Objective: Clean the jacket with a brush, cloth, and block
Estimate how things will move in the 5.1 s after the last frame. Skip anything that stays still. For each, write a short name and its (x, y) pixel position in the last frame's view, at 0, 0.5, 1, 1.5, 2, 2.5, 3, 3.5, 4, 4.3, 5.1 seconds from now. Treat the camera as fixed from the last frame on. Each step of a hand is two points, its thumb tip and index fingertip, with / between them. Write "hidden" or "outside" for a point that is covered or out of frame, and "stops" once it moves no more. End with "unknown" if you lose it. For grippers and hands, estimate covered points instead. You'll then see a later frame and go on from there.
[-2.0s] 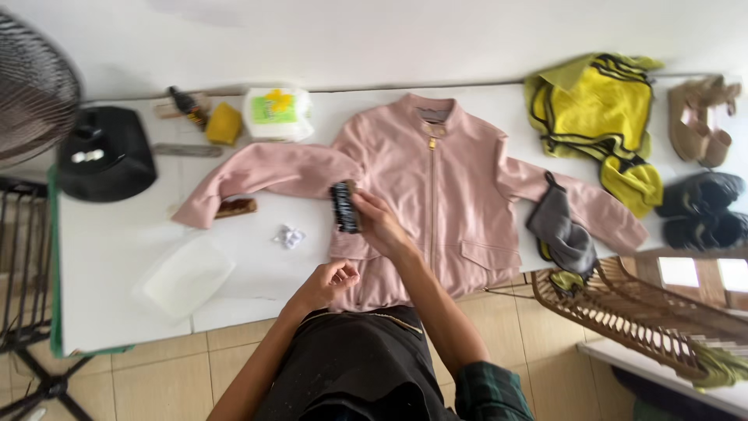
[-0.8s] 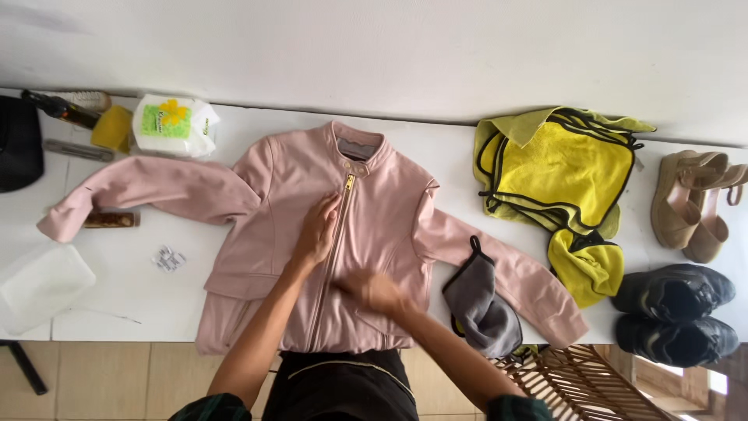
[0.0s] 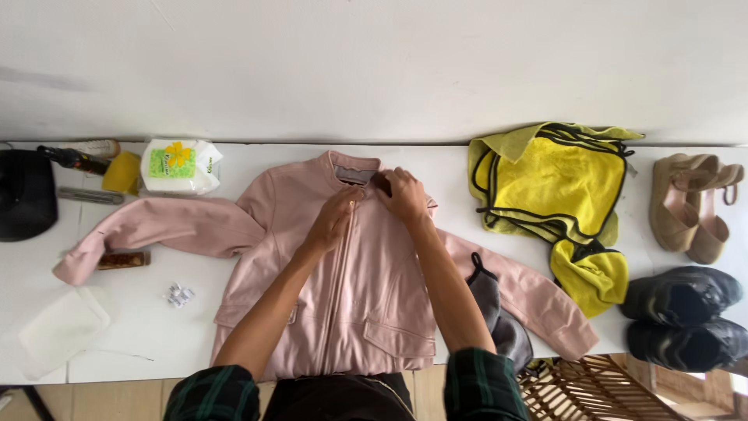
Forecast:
wooden brush with black bristles: (382, 182) (379, 214) (367, 202) (433, 215) (396, 249) (434, 196) (404, 232) (396, 183) (369, 195) (363, 204) (361, 310)
left hand: (351, 208)/(362, 194) (352, 207)/(362, 189) (336, 198)/(355, 182) (349, 205)/(362, 189) (356, 209)/(366, 191) (359, 209)/(369, 191) (359, 208)/(368, 191) (362, 210)/(368, 195) (348, 197)/(360, 183) (344, 193)/(357, 178) (346, 198)/(361, 184)
right hand: (374, 192)/(382, 175) (384, 218)/(379, 210) (366, 211)/(364, 191) (423, 214)/(437, 211) (388, 241)/(402, 238) (423, 196)/(438, 189) (387, 231)/(404, 224) (382, 185)/(396, 180) (358, 196)/(372, 190) (353, 206)/(367, 202) (355, 309)/(360, 294)

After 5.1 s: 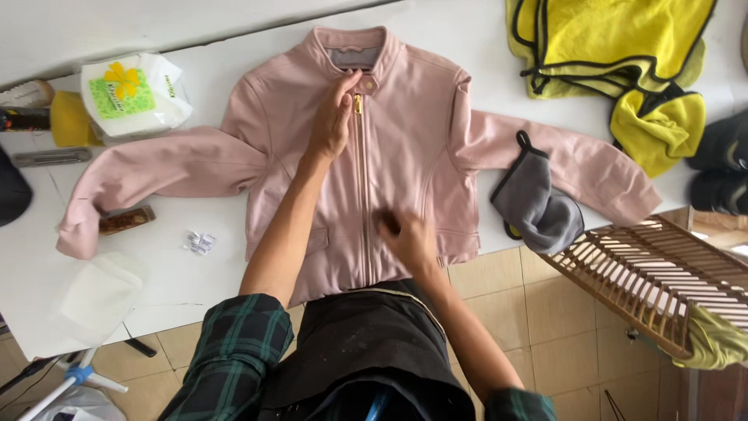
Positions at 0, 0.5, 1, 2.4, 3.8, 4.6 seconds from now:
wooden brush with black bristles: (389, 222) (359, 224) (423, 196) (375, 244) (211, 267) (209, 270)
left hand: (346, 97)/(359, 71) (348, 96)/(360, 71) (379, 136)/(378, 113) (347, 173)/(357, 151) (229, 269)/(191, 261) (361, 193)/(365, 177)
right hand: (382, 221)/(384, 206) (349, 226)/(362, 219) (408, 197)/(424, 193) (379, 258)/(371, 240) (332, 217)/(331, 212) (567, 216)/(555, 217)

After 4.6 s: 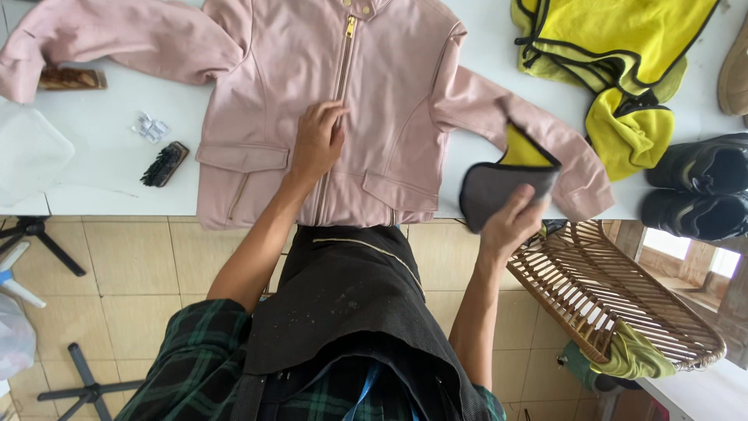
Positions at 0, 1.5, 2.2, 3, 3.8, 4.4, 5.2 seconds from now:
gray cloth with yellow underside: (506, 181) (392, 57) (393, 45) (428, 42) (397, 28) (384, 161) (534, 186)
left hand: (341, 128)/(348, 112) (331, 100)/(336, 77) (343, 34)/(351, 7) (358, 47)/(359, 19) (350, 39)/(344, 10) (355, 42)/(356, 16) (439, 193)/(439, 162)
right hand: (531, 182)/(520, 185) (354, 55)/(378, 21) (350, 48)/(375, 14) (392, 32)/(437, 12) (353, 52)/(359, 15) (357, 188)/(364, 151) (472, 188)/(503, 158)

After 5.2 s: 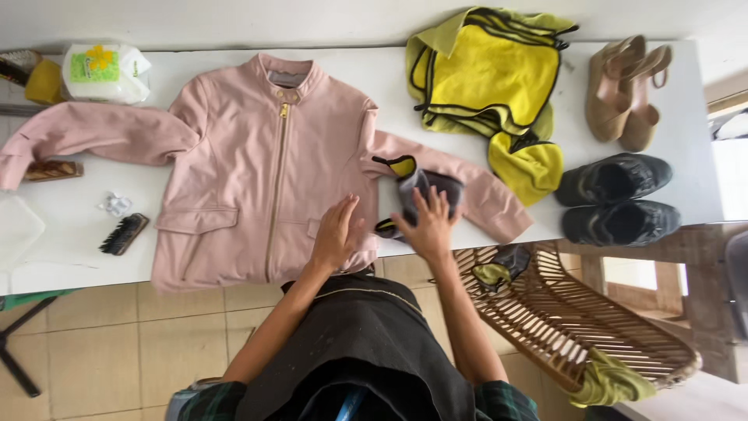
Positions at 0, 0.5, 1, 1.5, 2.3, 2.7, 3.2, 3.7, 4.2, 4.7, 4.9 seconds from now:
wooden brush with black bristles: (124, 234) (124, 234) (124, 234) (336, 169) (152, 200) (139, 194) (148, 203) (220, 203) (420, 213) (383, 228) (400, 149)
gray cloth with yellow underside: (423, 196) (466, 192) stops
left hand: (364, 224)/(360, 199) (321, 243)/(319, 227) (354, 245)/(338, 219) (329, 211)/(306, 177) (113, 240)/(109, 232) (117, 239)/(113, 234) (124, 238)/(118, 233) (214, 226)/(213, 223) (354, 235)/(345, 209) (378, 235)/(346, 193) (377, 236)/(348, 192)
right hand: (391, 217)/(414, 191) (323, 231)/(333, 255) (370, 239)/(381, 209) (323, 184)/(333, 163) (83, 231)/(66, 218) (51, 225)/(33, 207) (80, 225)/(62, 209) (142, 201)/(150, 186) (403, 205)/(419, 196) (379, 223)/(377, 216) (397, 155)/(406, 148)

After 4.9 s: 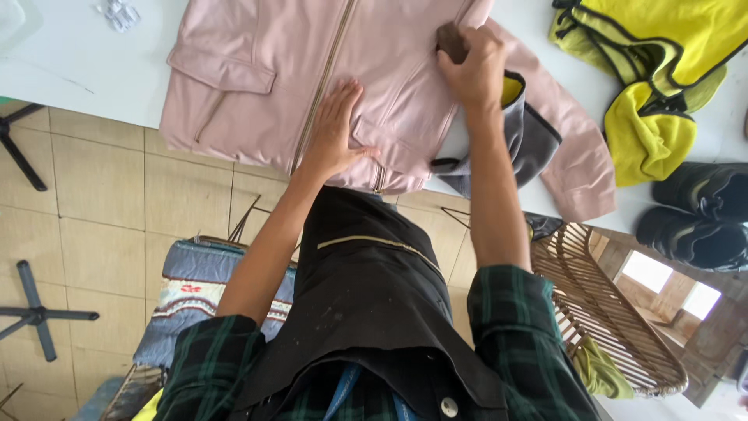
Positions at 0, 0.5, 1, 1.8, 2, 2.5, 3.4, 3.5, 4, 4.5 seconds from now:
wooden brush with black bristles: (451, 43) (400, 90) (414, 136) (444, 121) (436, 121) (424, 140) (436, 129) (443, 111) (438, 126) (371, 137)
right hand: (443, 53)/(460, 47) (394, 97)/(405, 89) (413, 145)/(405, 121) (436, 124)/(446, 111) (426, 122)/(441, 140) (411, 144)/(436, 146) (423, 134)/(443, 126) (430, 113)/(453, 107) (424, 137)/(445, 124) (370, 155)/(374, 134)

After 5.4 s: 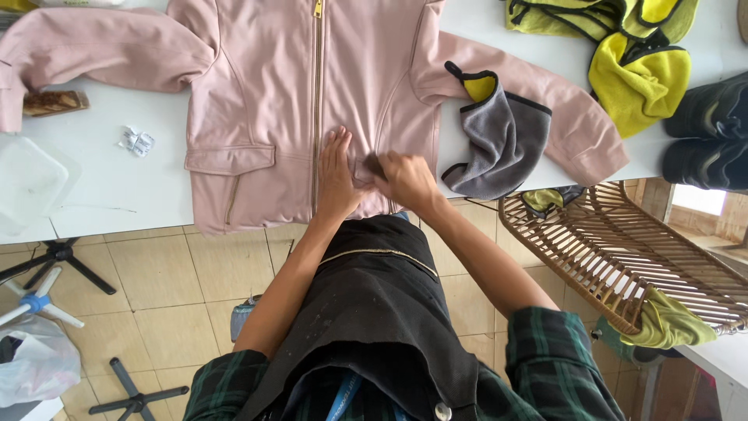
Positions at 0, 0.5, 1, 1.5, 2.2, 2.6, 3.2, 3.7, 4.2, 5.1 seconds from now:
wooden brush with black bristles: (376, 166) (414, 159) (381, 164) (414, 144) (463, 140) (453, 141) stops
gray cloth with yellow underside: (503, 134) (503, 134) (503, 134) (503, 134) (503, 134) (508, 134) (403, 116) (409, 106) (409, 99) (417, 122)
left hand: (380, 187)/(350, 134) (384, 183)/(347, 130) (383, 183)/(349, 130) (385, 184)/(361, 120) (407, 197)/(413, 163) (399, 173)/(397, 139) (364, 118)/(363, 86) (370, 119)/(358, 85) (365, 120)/(359, 86) (376, 123)/(370, 90)
right hand: (372, 181)/(383, 166) (412, 174)/(419, 159) (375, 178)/(381, 160) (402, 155)/(417, 143) (444, 145)/(468, 145) (493, 150)/(498, 145) (370, 128)/(380, 110) (370, 120)/(378, 92) (372, 95)/(385, 74) (378, 112)/(399, 93)

